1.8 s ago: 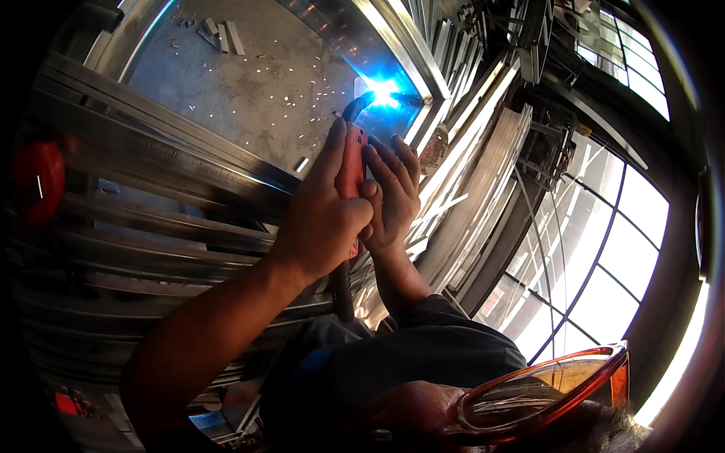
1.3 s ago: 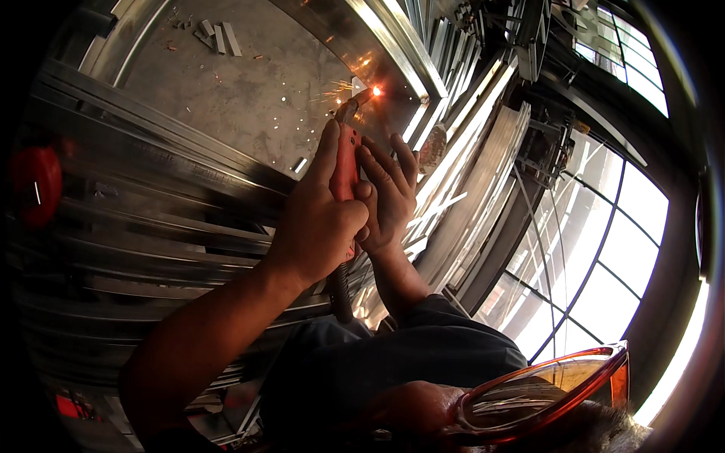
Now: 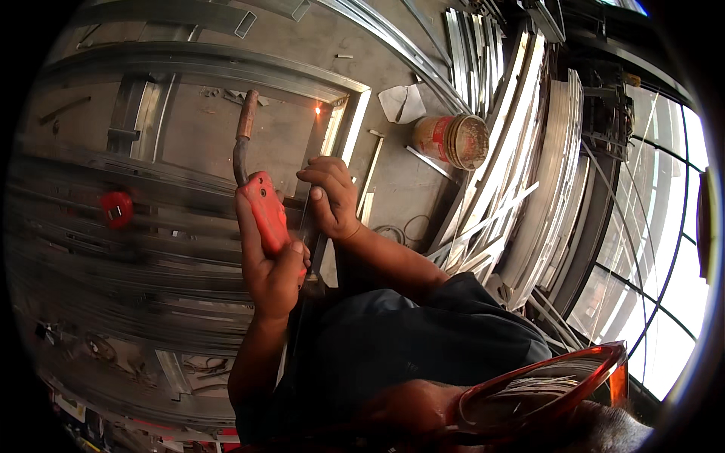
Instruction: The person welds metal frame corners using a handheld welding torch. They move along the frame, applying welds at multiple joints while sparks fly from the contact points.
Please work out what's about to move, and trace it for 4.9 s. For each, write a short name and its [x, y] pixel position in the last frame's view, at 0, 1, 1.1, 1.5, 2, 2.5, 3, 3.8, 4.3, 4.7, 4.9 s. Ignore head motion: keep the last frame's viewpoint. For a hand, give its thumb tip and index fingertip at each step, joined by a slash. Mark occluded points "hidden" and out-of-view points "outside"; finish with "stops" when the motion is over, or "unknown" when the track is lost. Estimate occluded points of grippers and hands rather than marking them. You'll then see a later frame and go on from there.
red-handled welding torch: [261, 198] [375, 165] [370, 165] [368, 165] [367, 163] [368, 165] [367, 164] [365, 164] stops
left hand: [293, 247]/[239, 189] [397, 203]/[371, 159] [393, 203]/[367, 160] [388, 203]/[362, 160] [389, 200]/[363, 156] [386, 203]/[361, 158] [386, 201]/[361, 158] [386, 203]/[359, 160] [387, 206]/[358, 161] [389, 202]/[362, 160] [387, 208]/[360, 162]
right hand: [311, 189]/[305, 174] [393, 192]/[357, 163] [390, 190]/[355, 164] [390, 186]/[353, 168] [385, 185]/[351, 170] [391, 183]/[354, 171] [388, 185]/[353, 171] [388, 185]/[353, 176] [387, 185]/[353, 175] [389, 186]/[353, 176] [385, 192]/[349, 174]

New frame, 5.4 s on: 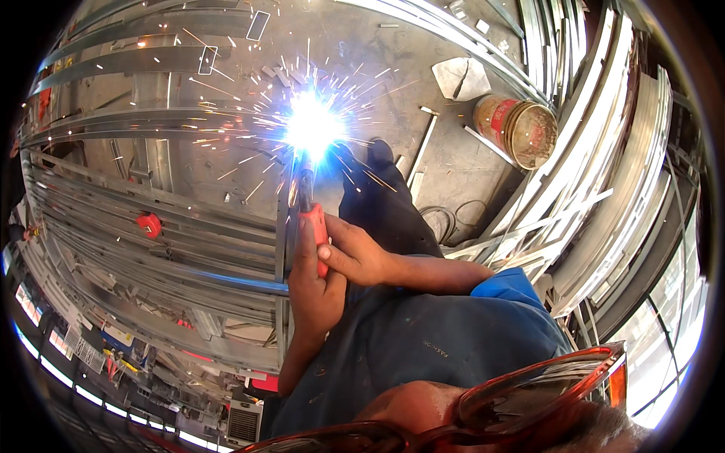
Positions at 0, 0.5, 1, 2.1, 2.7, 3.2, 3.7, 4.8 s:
red-handled welding torch: [314, 220] [341, 225] [441, 161] [377, 115] [376, 127] stops
left hand: [334, 257]/[306, 215] [365, 256]/[319, 228] [457, 201]/[419, 151] [401, 131]/[362, 128] [400, 136]/[365, 138] stops
right hand: [320, 251]/[309, 227] [349, 274]/[341, 203] [444, 188]/[421, 143] [404, 152]/[390, 113] [407, 155]/[387, 118] stops

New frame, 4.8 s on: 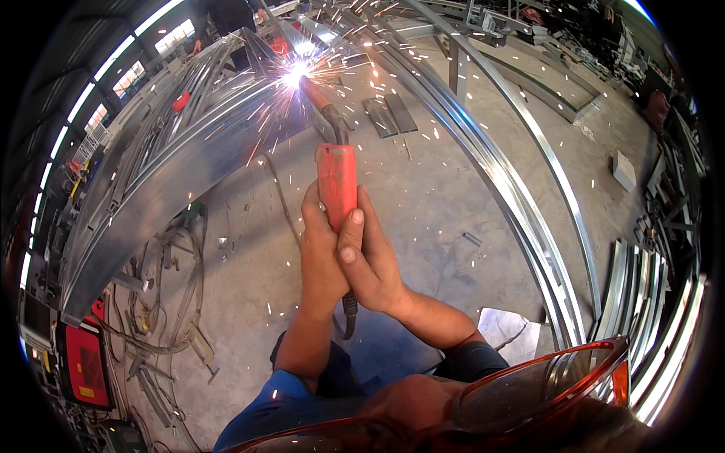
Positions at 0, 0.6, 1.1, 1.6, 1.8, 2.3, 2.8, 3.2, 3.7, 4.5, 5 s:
red-handled welding torch: [336, 166] [338, 168] [341, 171] [338, 171] [340, 170] [340, 173] [342, 174] [340, 176] [345, 181] stops
left hand: [355, 210]/[323, 181] [356, 211]/[324, 184] [358, 214]/[326, 184] [357, 213]/[325, 185] [358, 213]/[325, 184] [360, 215]/[326, 189] [360, 217]/[326, 190] [359, 218]/[327, 191] [364, 224]/[323, 193] stops

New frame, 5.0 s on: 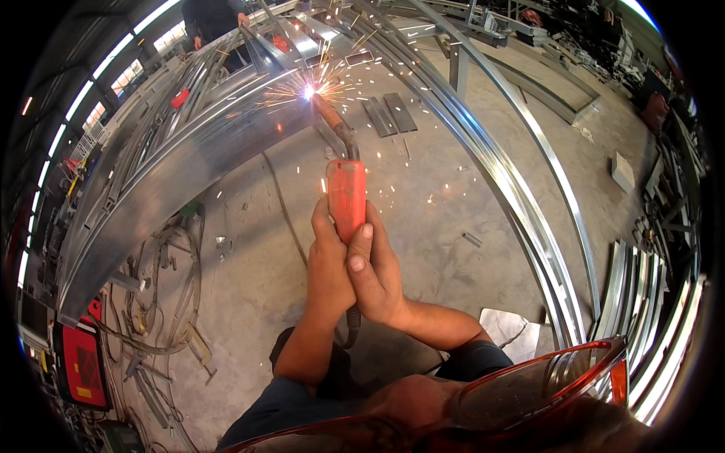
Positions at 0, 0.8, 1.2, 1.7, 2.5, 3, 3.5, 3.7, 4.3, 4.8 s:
red-handled welding torch: [347, 181] [346, 185] [348, 186] [349, 190] [349, 192] [352, 193] [348, 191] [351, 194] stops
left hand: [366, 225]/[326, 194] [367, 228]/[328, 199] [369, 230]/[328, 200] [368, 230]/[333, 205] [369, 233]/[330, 204] [370, 235]/[332, 205] [367, 232]/[330, 205] [368, 235]/[330, 205] [368, 234]/[335, 207] [368, 237]/[336, 209]

